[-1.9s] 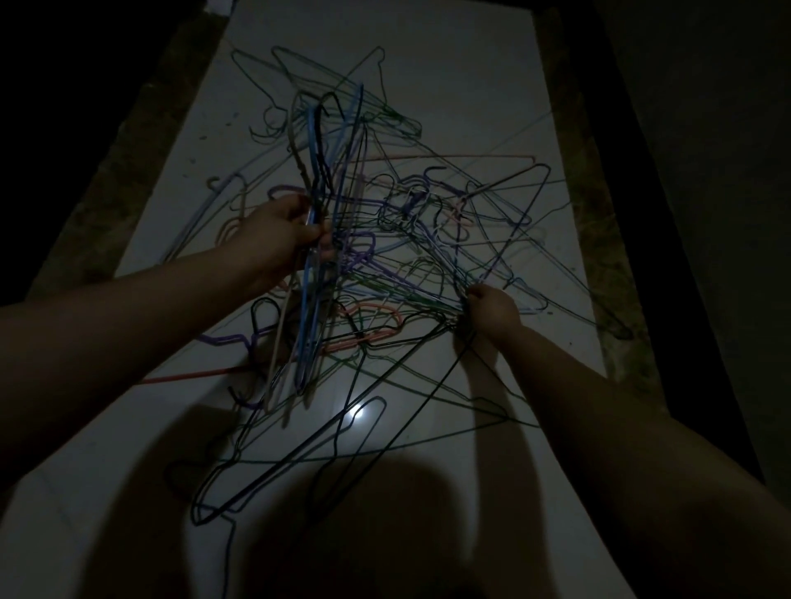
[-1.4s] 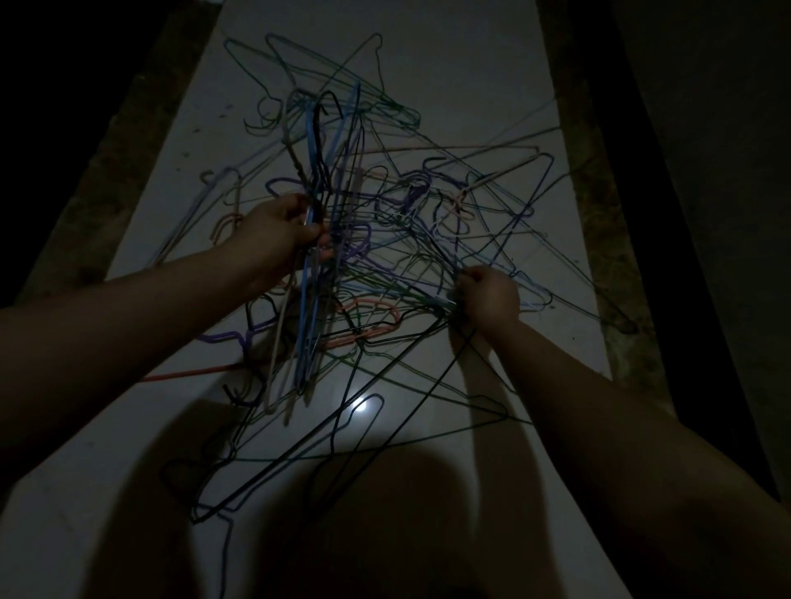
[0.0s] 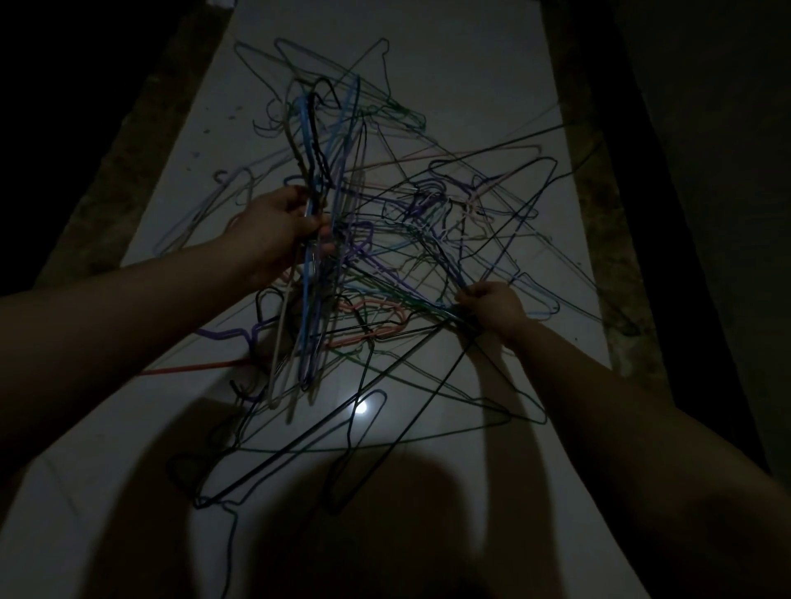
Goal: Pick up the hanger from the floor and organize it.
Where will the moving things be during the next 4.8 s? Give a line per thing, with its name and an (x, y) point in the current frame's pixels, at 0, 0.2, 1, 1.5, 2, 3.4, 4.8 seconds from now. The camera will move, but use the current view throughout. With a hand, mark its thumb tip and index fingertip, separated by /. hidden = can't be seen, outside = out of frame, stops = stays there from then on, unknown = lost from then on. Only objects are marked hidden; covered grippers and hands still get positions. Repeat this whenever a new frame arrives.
bunch of colored plastic hangers: (316, 247) (319, 247) (320, 248) (323, 253) (323, 254) (154, 230) (216, 171)
purple plastic hanger: (256, 311) (256, 311) (256, 311) (256, 311) (256, 311) (232, 294) (326, 207)
left hand: (320, 220)/(328, 201) (319, 221)/(331, 202) (323, 222)/(334, 202) (326, 228)/(338, 209) (324, 228)/(336, 215) (155, 198)/(152, 185) (205, 134)/(199, 116)
right hand: (456, 296)/(455, 307) (471, 304)/(477, 300) (481, 311)/(483, 319) (483, 349)/(495, 313) (492, 334)/(496, 319) (304, 308)/(306, 298) (402, 232)/(394, 242)

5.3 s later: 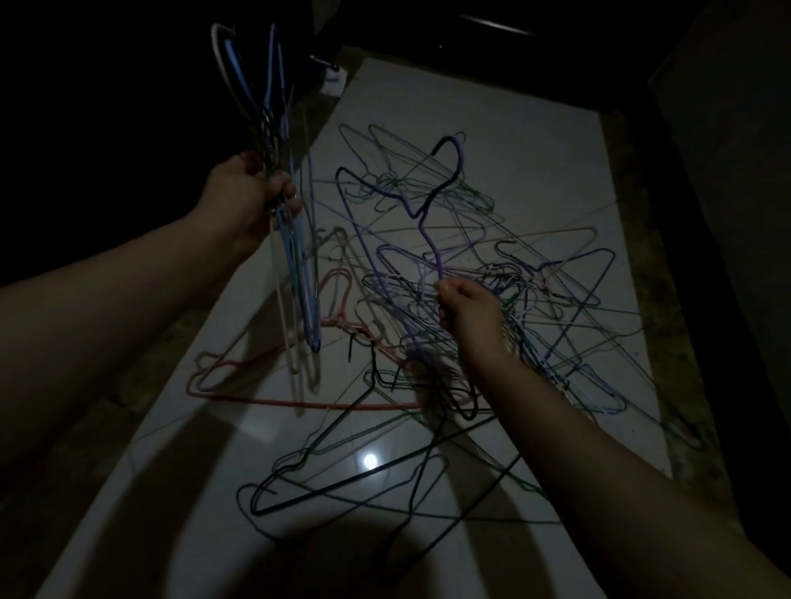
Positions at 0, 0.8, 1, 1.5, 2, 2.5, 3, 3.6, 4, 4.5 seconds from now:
bunch of colored plastic hangers: (284, 216) (299, 240) (331, 245) (339, 270) (343, 276) (333, 281) (324, 278) (320, 275) (312, 266) (299, 259)
purple plastic hanger: (405, 266) (288, 215) (301, 215) (345, 245) (353, 255) (347, 270) (338, 269) (334, 268) (325, 259) (308, 257)
pale lavender hanger: (399, 231) (399, 231) (399, 231) (399, 231) (399, 231) (406, 248) (407, 249) (408, 255) (403, 255) (397, 256)
left hand: (278, 185)/(284, 160) (303, 207)/(300, 196) (329, 213)/(334, 200) (349, 240)/(353, 238) (351, 243)/(359, 235) (343, 262)/(344, 246) (331, 257)/(331, 244) (323, 254)/(323, 239) (313, 245)/(315, 233) (297, 237)/(289, 224)
right hand: (440, 286)/(441, 302) (341, 231)/(333, 238) (338, 234)/(331, 240) (355, 261)/(351, 269) (355, 265)/(354, 273) (407, 293)/(409, 297) (408, 325)/(413, 315) (419, 310)/(413, 324) (416, 321)/(419, 328) (387, 322)/(420, 330)

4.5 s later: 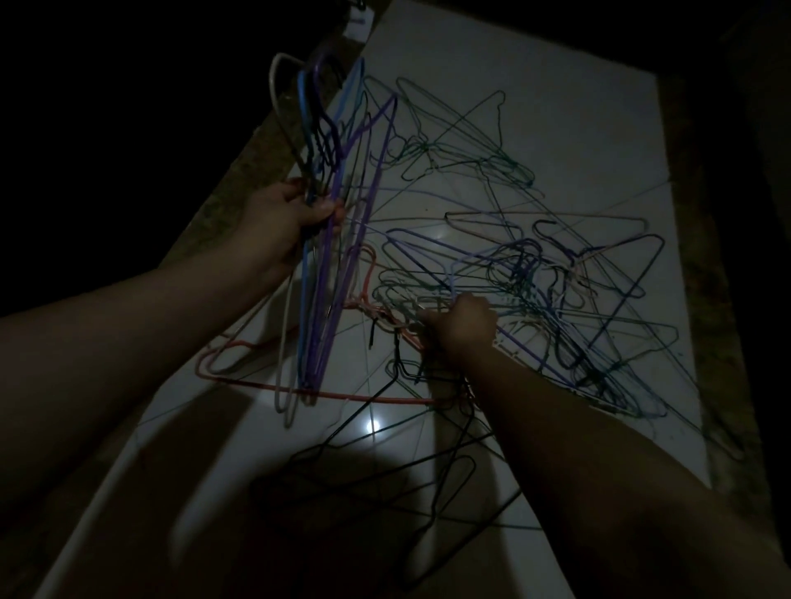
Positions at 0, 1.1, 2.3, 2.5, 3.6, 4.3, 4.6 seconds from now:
bunch of colored plastic hangers: (324, 235) (329, 214) (401, 267) (399, 268) (263, 261) (244, 250) (247, 241)
purple plastic hanger: (345, 241) (350, 214) hidden hidden hidden hidden hidden
pale lavender hanger: (439, 238) (472, 229) (451, 278) (446, 282) (251, 275) (224, 263) (229, 254)
pale pink hanger: hidden hidden hidden hidden (306, 265) (292, 271) (286, 272)
left hand: (324, 210)/(313, 193) (334, 177)/(338, 163) (424, 237)/(435, 215) (424, 251)/(430, 225) (275, 240)/(277, 223) (257, 229)/(256, 211) (256, 221)/(259, 199)
right hand: (415, 307)/(450, 318) (477, 176)/(494, 193) (469, 136)/(492, 139) (464, 145)/(487, 144) (351, 308)/(361, 299) (337, 318)/(342, 297) (310, 297)/(311, 265)

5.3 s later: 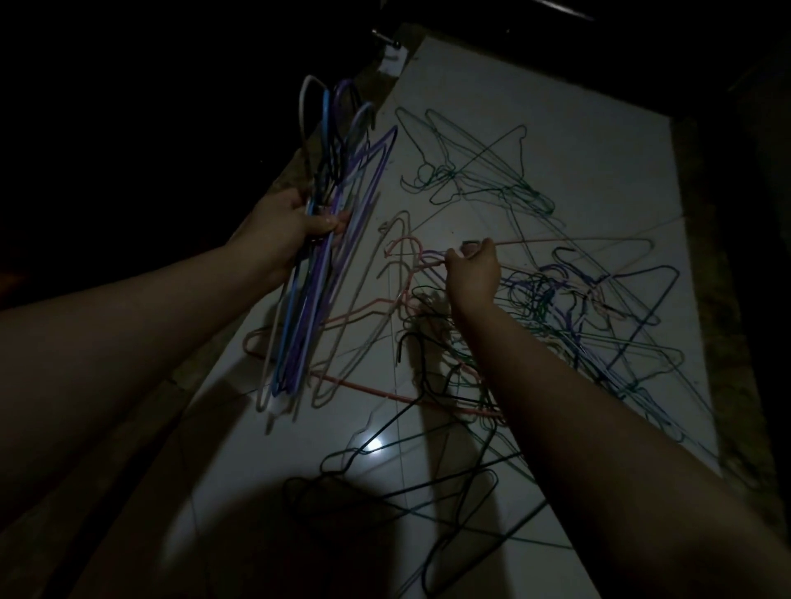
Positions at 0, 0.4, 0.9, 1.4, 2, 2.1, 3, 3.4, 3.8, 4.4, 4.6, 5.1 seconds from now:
bunch of colored plastic hangers: (316, 245) (312, 247) (304, 246) (291, 241) (301, 232) (301, 234) (319, 254) (384, 277) (447, 312) outside hidden hidden
pale pink hanger: (377, 296) (367, 314) (339, 315) (337, 314) (403, 323) (399, 329) (392, 310) (411, 299) (487, 329) hidden hidden hidden
left hand: (331, 223)/(334, 198) (325, 222)/(330, 199) (318, 225)/(320, 201) (305, 216)/(305, 196) (310, 211)/(311, 188) (311, 213)/(315, 188) (343, 227)/(341, 199) (414, 246)/(414, 221) (476, 277)/(472, 253) outside unknown
right hand: (452, 254)/(475, 241) (433, 259)/(425, 265) (404, 254)/(403, 255) (426, 260)/(415, 262) (466, 254)/(458, 257) (462, 267)/(453, 271) (455, 218)/(443, 227) (456, 181)/(451, 184) (515, 211)/(503, 203) outside unknown

